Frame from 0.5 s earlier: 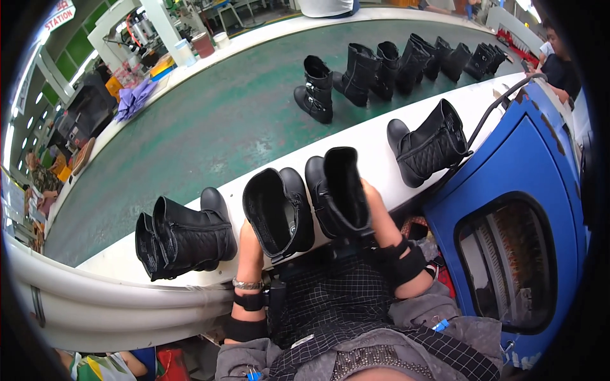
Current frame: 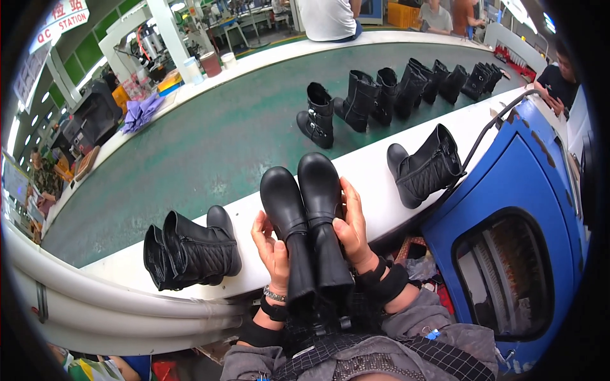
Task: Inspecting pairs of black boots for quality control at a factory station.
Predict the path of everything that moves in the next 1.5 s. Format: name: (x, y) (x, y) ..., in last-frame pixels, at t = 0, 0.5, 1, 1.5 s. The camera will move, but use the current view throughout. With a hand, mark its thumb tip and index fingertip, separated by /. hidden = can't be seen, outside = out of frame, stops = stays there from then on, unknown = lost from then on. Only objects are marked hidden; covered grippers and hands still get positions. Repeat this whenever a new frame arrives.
smooth black strapped boot: (290, 229) (299, 249) (306, 268) (304, 262)
smooth black strapped boot: (325, 219) (329, 242) (336, 259) (335, 253)
left hand: (277, 241)/(260, 212) (289, 265)/(268, 220) (301, 268)/(290, 226) (299, 259)/(288, 223)
right hand: (335, 221)/(342, 181) (341, 246)/(338, 201) (348, 248)/(331, 210) (348, 240)/(328, 208)

